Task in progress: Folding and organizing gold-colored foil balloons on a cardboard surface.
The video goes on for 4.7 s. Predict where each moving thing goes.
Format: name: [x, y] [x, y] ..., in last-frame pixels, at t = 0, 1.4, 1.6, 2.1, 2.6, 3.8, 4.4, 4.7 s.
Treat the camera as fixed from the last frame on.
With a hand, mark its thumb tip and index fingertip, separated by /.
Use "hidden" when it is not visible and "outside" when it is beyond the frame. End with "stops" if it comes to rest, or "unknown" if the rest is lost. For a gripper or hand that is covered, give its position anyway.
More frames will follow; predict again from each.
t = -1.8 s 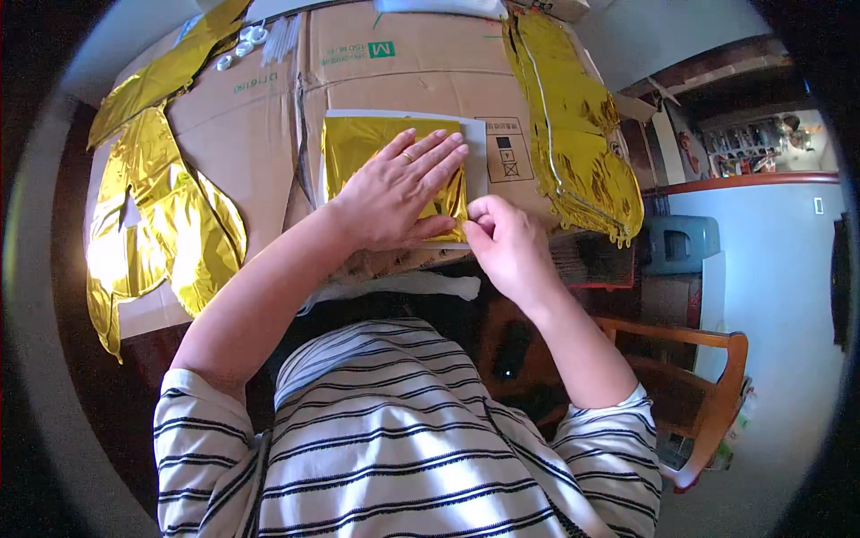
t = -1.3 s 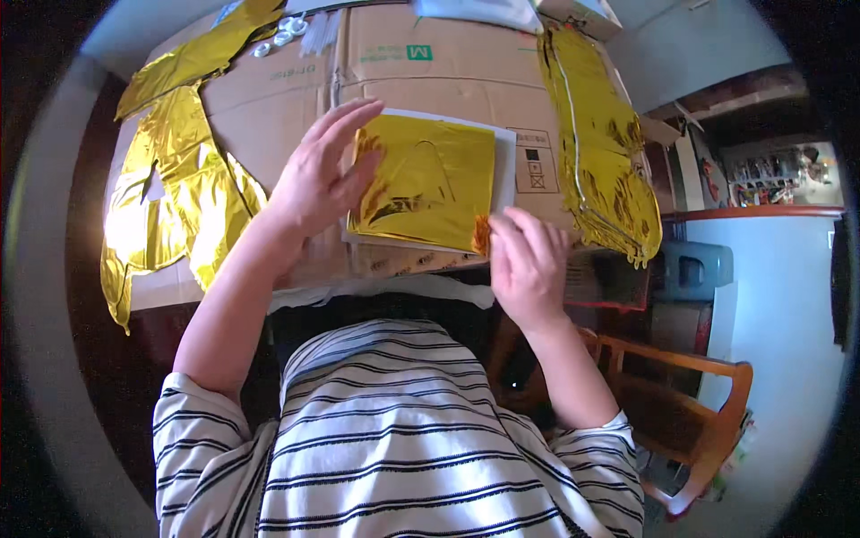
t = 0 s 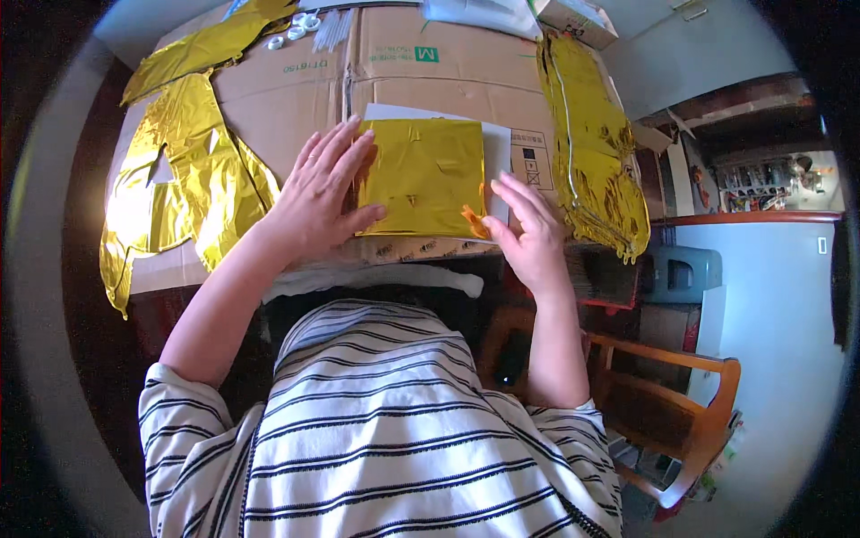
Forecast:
gold foil balloon with red dots: [421, 178] [426, 171] [425, 170] [423, 170] [426, 166] [493, 105] [462, 138] [446, 139]
left hand: [375, 207]/[369, 130] [372, 214]/[368, 149] [366, 217]/[358, 150] [356, 222]/[355, 162] [358, 235]/[377, 201] [437, 154]/[435, 79] [428, 78]/[435, 63] [437, 83]/[447, 68]
right hand: [487, 219]/[496, 185] [474, 189]/[491, 140] [464, 193]/[483, 143] [477, 237]/[492, 189] [469, 234]/[459, 211] [546, 96]/[546, 98] [534, 99]/[529, 102] [507, 88]/[499, 92]

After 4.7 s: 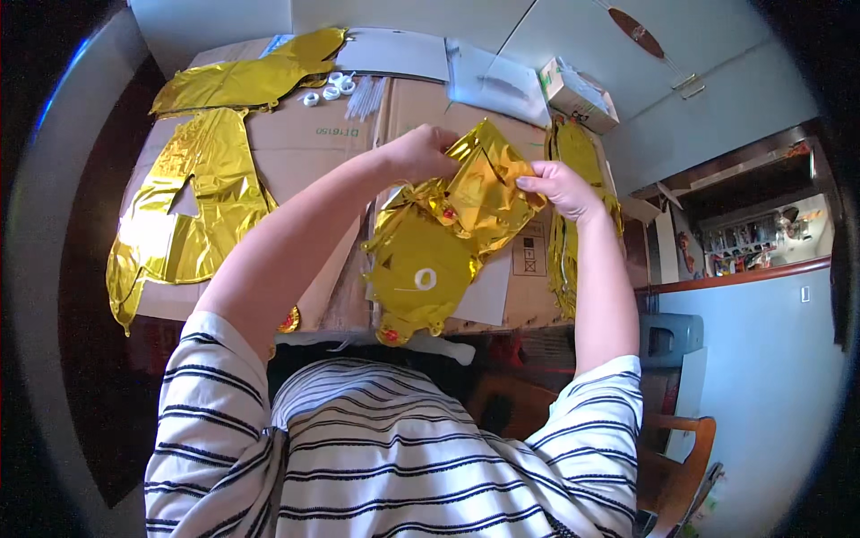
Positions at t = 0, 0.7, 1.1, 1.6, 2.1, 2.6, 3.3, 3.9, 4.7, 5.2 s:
gold foil balloon with red dots: [457, 222] [471, 220] [477, 234] [468, 257] [448, 216] [444, 205] [431, 229] stops
left hand: [455, 168]/[464, 153] [396, 204]/[392, 203] [430, 280]/[428, 270] [447, 263]/[457, 254] [406, 196]/[404, 153] [404, 193]/[399, 146] [388, 167]/[393, 123] [391, 219]/[402, 184] [398, 260]/[408, 212] [411, 252]/[426, 204]
right hand: [516, 180]/[508, 182] [545, 205]/[544, 207] [556, 269]/[553, 267] [517, 327]/[506, 313] [486, 248]/[494, 243] [476, 237]/[491, 236] [469, 323]/[471, 314] [480, 248]/[482, 235] [457, 247]/[463, 215] [458, 247]/[461, 216]

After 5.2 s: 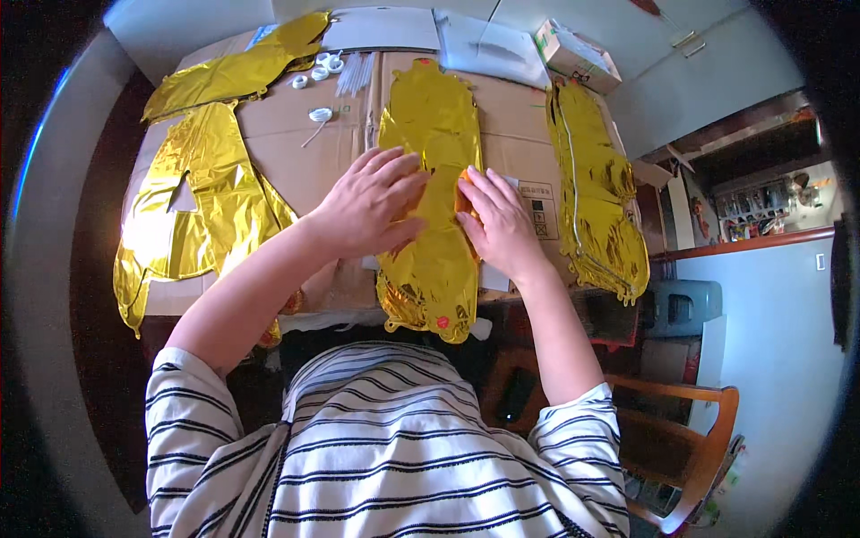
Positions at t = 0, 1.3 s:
left hand: [414, 223]/[425, 173] [459, 169]/[472, 146]

